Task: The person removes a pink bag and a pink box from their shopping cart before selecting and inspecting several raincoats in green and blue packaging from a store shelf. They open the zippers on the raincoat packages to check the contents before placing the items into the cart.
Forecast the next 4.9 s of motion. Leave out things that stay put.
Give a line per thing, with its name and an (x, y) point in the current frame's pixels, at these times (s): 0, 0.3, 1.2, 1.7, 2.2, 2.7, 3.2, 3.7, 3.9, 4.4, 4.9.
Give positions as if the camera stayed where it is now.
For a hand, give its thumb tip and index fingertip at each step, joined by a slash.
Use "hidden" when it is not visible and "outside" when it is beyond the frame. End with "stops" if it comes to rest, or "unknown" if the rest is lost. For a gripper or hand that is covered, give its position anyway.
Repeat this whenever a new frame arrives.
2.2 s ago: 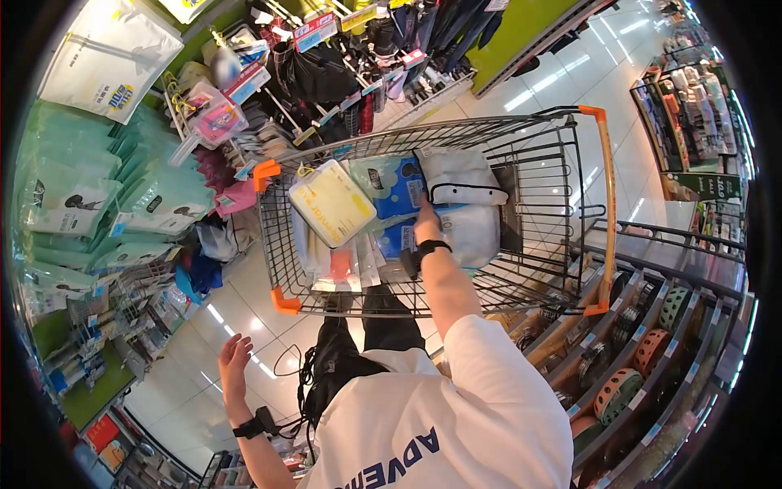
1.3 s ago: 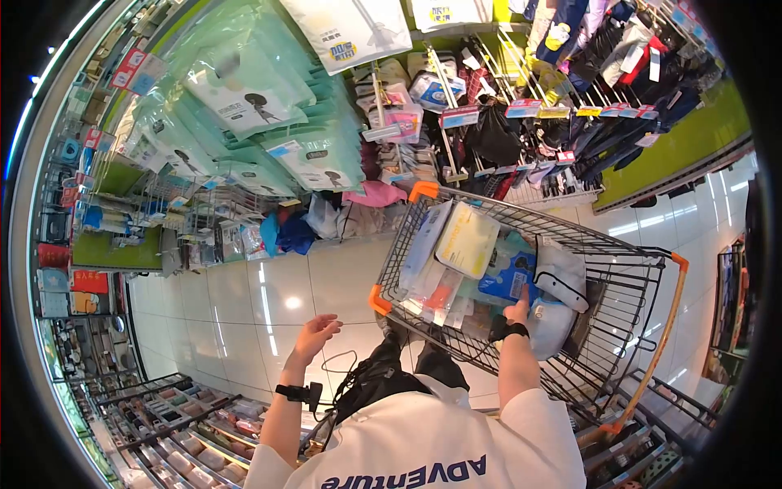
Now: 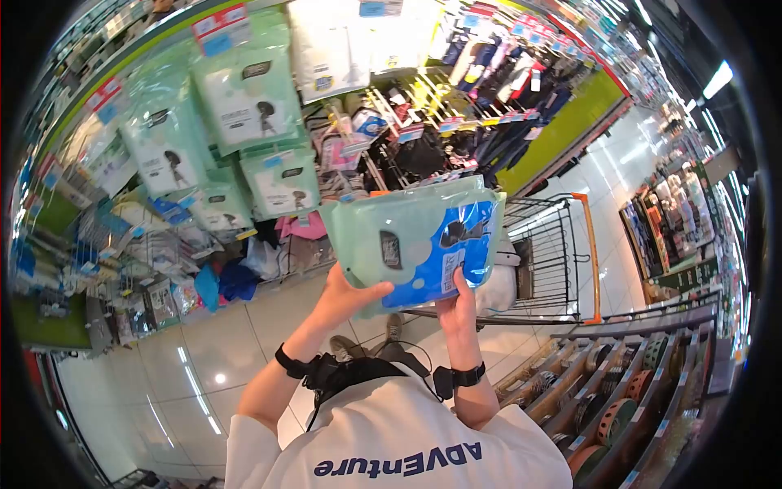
green and blue raincoat package: (415, 248) (367, 258) (229, 305) (203, 283) (177, 266) (170, 263) (169, 250) (179, 218) stops
green and blue raincoat package: (409, 196) (358, 200) (159, 288) (114, 336) (118, 336) (121, 331) (125, 330) (145, 302) (163, 279) (167, 259) (167, 258)
left hand: (387, 289)/(375, 254) (323, 295)/(312, 275) (180, 337)/(174, 320) (112, 349)/(110, 348) (113, 350)/(110, 349) (115, 344)/(111, 342) (118, 341)/(114, 338) (138, 315)/(138, 312) (148, 288)/(152, 287) (151, 265)/(155, 268) (153, 260)/(157, 264)
right hand: (460, 270)/(458, 258) (449, 271)/(448, 258) (211, 299)/(204, 281) (176, 271)/(181, 264) (171, 260)/(174, 253) (167, 252)/(173, 245) (167, 239)/(174, 234) (163, 251)/(167, 255) (163, 260)/(167, 251) (167, 243)/(174, 233) (169, 238)/(176, 231)

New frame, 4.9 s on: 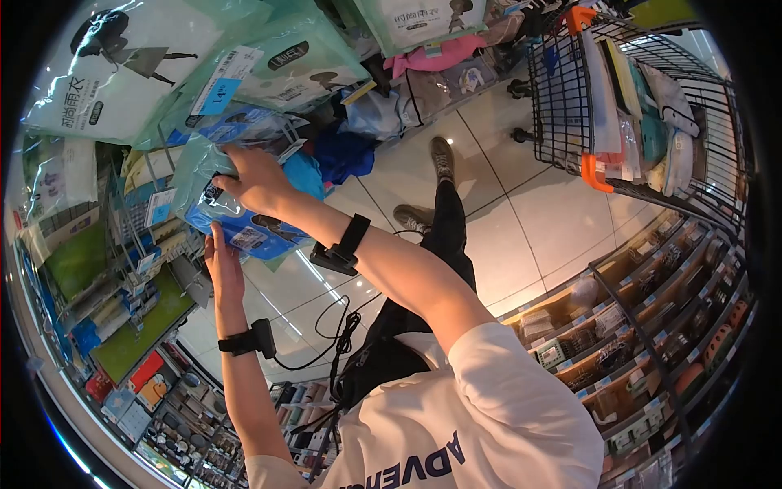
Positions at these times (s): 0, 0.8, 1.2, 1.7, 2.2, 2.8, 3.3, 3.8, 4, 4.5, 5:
green and blue raincoat package: (235, 204) (234, 208) (234, 203) (212, 144) (224, 130) (224, 130) hidden hidden hidden hidden hidden
yellow zippered pouch: (623, 76) (623, 76) (623, 76) (623, 76) (623, 76) (623, 76) (641, 70) (696, 135) (718, 151) (700, 134) hidden
left hand: (213, 225)/(223, 220) (213, 231)/(221, 224) (211, 226)/(219, 223) (211, 247)/(206, 236) (247, 255)/(250, 244) (444, 181)/(429, 175) (533, 188)/(512, 181) (697, 152)/(679, 118) (733, 168)/(725, 138) (723, 137)/(719, 126) unknown
right hand: (219, 182)/(226, 158) (220, 185)/(227, 160) (223, 179)/(230, 154) (220, 134)/(232, 116) (440, 215)/(444, 187) (648, 134)/(651, 115) (657, 99)/(659, 88) (720, 138)/(717, 128) (714, 146)/(709, 131) (685, 135)/(674, 116) (685, 108)/(671, 98)

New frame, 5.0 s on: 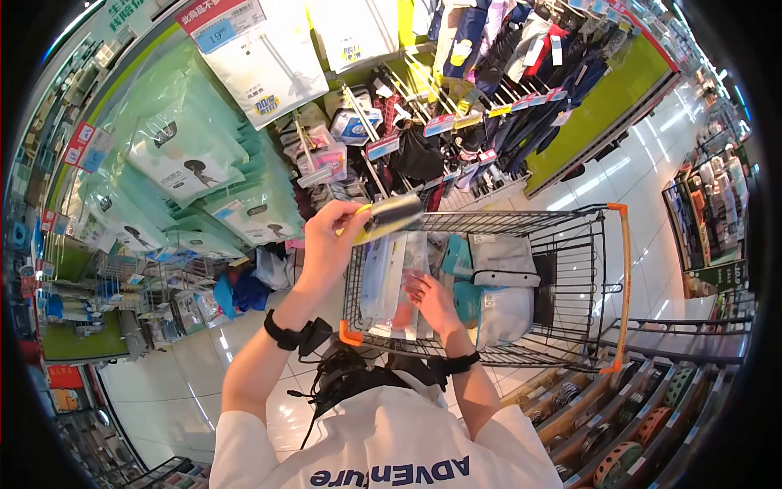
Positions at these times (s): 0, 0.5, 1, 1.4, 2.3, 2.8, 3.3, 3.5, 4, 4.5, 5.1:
yellow zippered pouch: (389, 218) (394, 182) (396, 188) (388, 192) (392, 168) (359, 132) stops
white mesh bag with blue trim: (505, 315) (505, 315) (505, 315) (505, 315) (505, 315) (505, 315) (505, 315) (505, 315) (505, 315) (504, 313) (510, 261)
left hand: (365, 216)/(362, 213) (389, 189)/(391, 181) (380, 183)/(382, 177) (372, 175)/(373, 173) (378, 147)/(378, 145) (357, 199)/(357, 194) (334, 244)/(336, 240) (331, 251)/(332, 248) (297, 304)/(295, 300) (290, 327)/(289, 325) (295, 339)/(294, 336)
right hand: (428, 278)/(414, 273) (439, 274)/(439, 268) (414, 194)/(410, 181) (393, 192)/(389, 180) (402, 164)/(402, 156) (375, 139)/(382, 126) (428, 234)/(433, 226) (453, 295)/(460, 289) (485, 294)/(500, 276) (497, 310)/(497, 296) (483, 289)/(485, 262)

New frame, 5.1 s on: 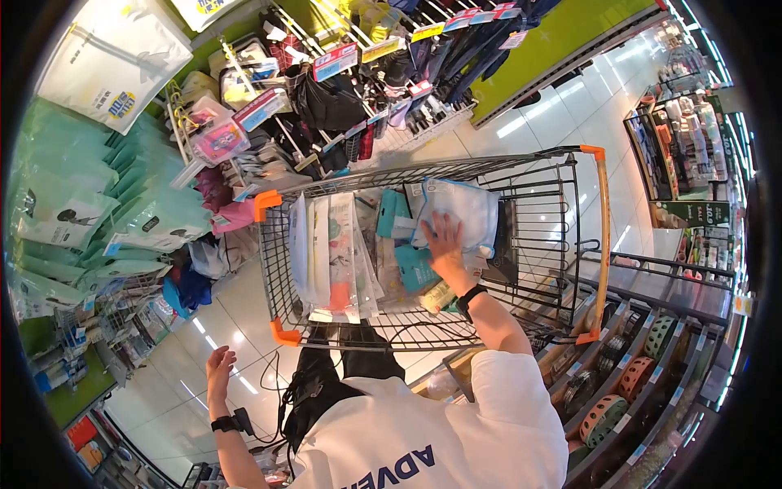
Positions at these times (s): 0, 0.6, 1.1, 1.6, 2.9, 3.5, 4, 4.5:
white mesh bag with black trim: (455, 219) (463, 228) (309, 451) outside outside outside outside outside
white mesh bag with blue trim: (458, 218) (507, 238) (392, 465) outside outside outside outside outside
left hand: (230, 353)/(230, 348) (224, 347)/(223, 339) (275, 461)/(251, 423) outside outside outside outside outside
right hand: (429, 256)/(427, 224) (490, 222)/(494, 201) (369, 449)/(365, 422) outside/(340, 487) outside outside outside outside

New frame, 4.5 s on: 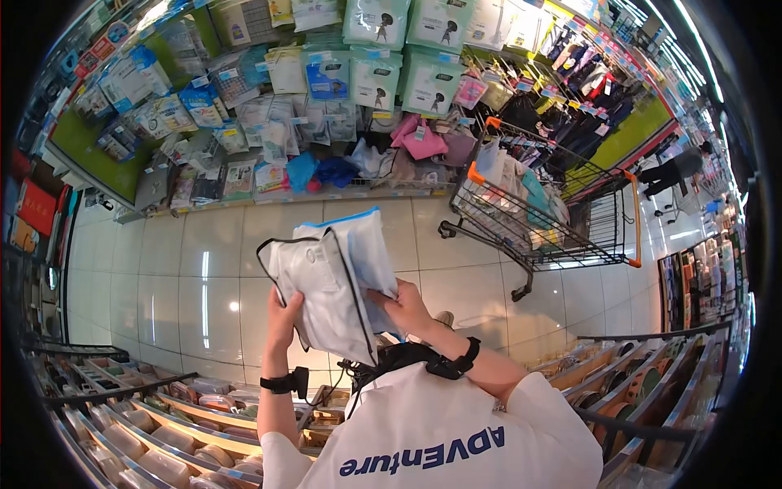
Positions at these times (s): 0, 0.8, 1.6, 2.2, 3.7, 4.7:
white mesh bag with black trim: (318, 297) (308, 307) (349, 233) (335, 180) (286, 210) (347, 196)
white mesh bag with blue trim: (360, 259) (330, 257) (301, 216) (333, 135) hidden hidden
left hand: (301, 294)/(293, 276) (281, 305)/(290, 293) (298, 236)/(297, 227) (301, 190)/(299, 196) (224, 255)/(224, 255) (237, 292)/(238, 295)
right hand: (375, 294)/(372, 285) (354, 296)/(349, 282) (370, 243)/(370, 235) (361, 179)/(356, 174) (294, 218)/(303, 218) (355, 201)/(362, 203)

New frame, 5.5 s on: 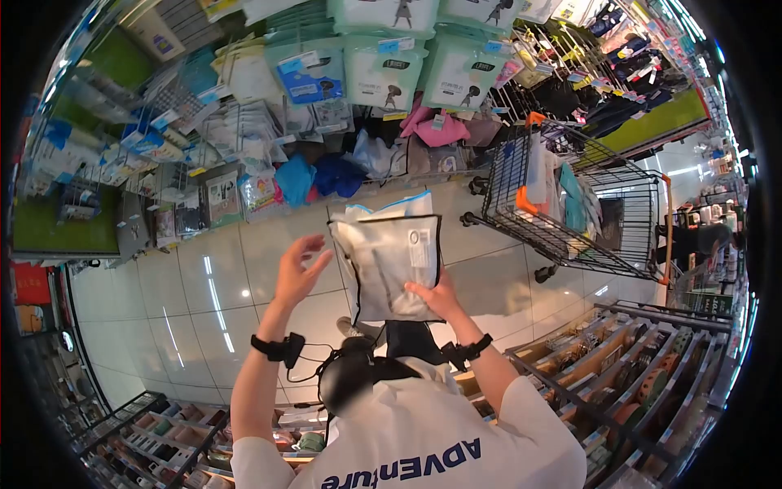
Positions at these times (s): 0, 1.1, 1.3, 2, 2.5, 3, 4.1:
white mesh bag with black trim: (389, 267) (410, 183) (407, 184) (394, 153) (391, 145) (390, 139) (400, 134)
white mesh bag with blue trim: (391, 208) (419, 158) (420, 157) (430, 135) (423, 151) (436, 169) (414, 181)
left hand: (328, 254)/(321, 238) (395, 155)/(395, 147) (393, 152)/(393, 143) (387, 111)/(383, 104) (377, 96)/(373, 90) (390, 120)/(385, 114) (407, 166)/(407, 160)
right hand: (410, 285)/(420, 259) (409, 197)/(422, 188) (409, 196)/(422, 186) (403, 166)/(418, 157) (417, 157)/(419, 154) (446, 174)/(444, 169) (417, 200)/(424, 182)

